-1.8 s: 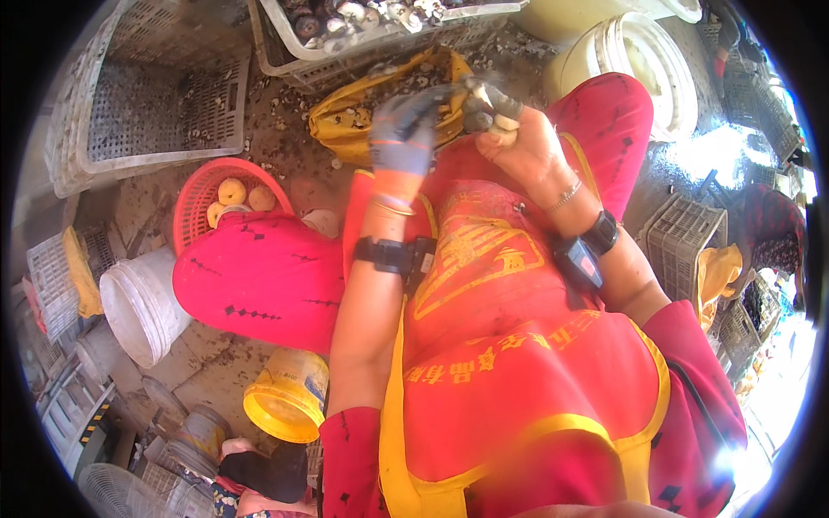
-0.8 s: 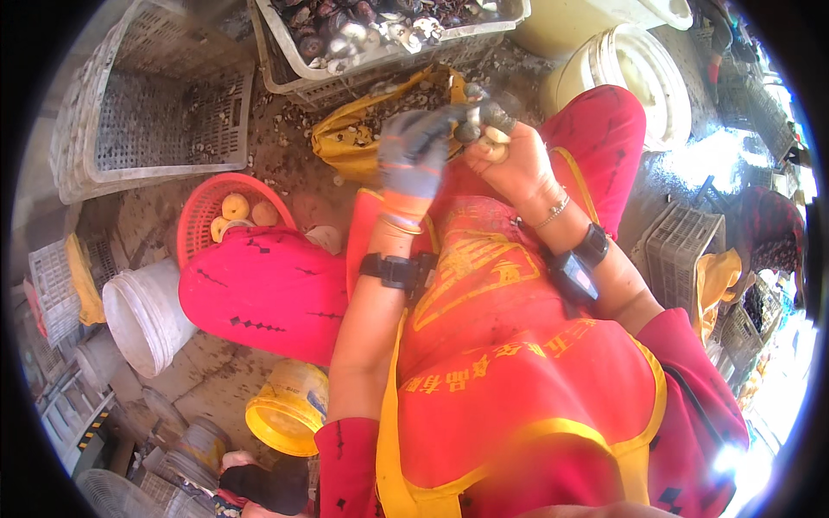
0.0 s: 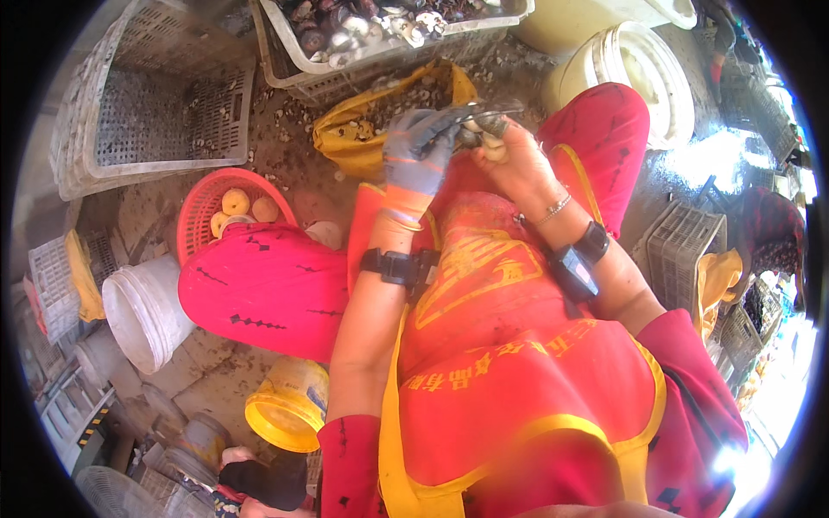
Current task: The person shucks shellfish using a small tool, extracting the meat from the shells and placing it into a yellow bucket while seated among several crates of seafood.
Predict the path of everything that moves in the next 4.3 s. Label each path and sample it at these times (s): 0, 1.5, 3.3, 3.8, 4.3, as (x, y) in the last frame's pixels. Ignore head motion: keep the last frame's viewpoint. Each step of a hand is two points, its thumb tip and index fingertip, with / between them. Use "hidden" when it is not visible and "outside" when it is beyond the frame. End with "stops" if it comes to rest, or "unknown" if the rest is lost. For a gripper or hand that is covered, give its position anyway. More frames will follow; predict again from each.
small peeling knife: (474, 113) (426, 112) (431, 121) (417, 107) (413, 90)
handful of water chestnuts: (484, 137) (475, 117) (662, 58) hidden hidden
left hand: (439, 129)/(443, 111) (418, 133)/(419, 112) (424, 135)/(421, 122) (408, 128)/(404, 114) (426, 118)/(422, 101)
right hand: (491, 112)/(475, 109) (486, 117)/(472, 104) (674, 56)/(663, 41) (417, 9)/outside (440, 135)/(435, 107)

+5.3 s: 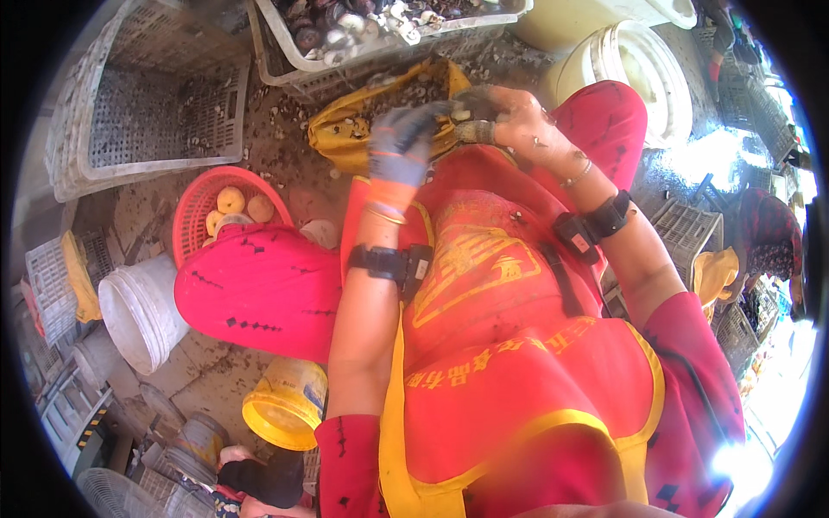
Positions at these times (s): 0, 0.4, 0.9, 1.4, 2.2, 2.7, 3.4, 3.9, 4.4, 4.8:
small peeling knife: (440, 109) (424, 105) (412, 107) (428, 93) (447, 112) (446, 113) (414, 110) (404, 105) (398, 105) (455, 122)
handful of water chestnuts: (464, 113) (462, 118) (467, 123) (438, 122) (470, 116) (471, 115) (487, 107) (463, 114) (468, 121) (468, 110)
left hand: (428, 130)/(433, 110) (415, 131)/(422, 108) (400, 124)/(407, 104) (439, 127)/(428, 96) (429, 126)/(434, 111) (423, 119)/(427, 104) (410, 124)/(413, 110) (401, 119)/(411, 107) (400, 129)/(418, 100) (418, 133)/(444, 107)
right hand: (473, 135)/(465, 103) (479, 141)/(466, 107) (480, 142)/(469, 107) (468, 135)/(447, 120) (487, 132)/(475, 109) (483, 130)/(471, 103) (485, 121)/(479, 83) (467, 137)/(459, 114) (468, 140)/(466, 113) (471, 140)/(467, 114)

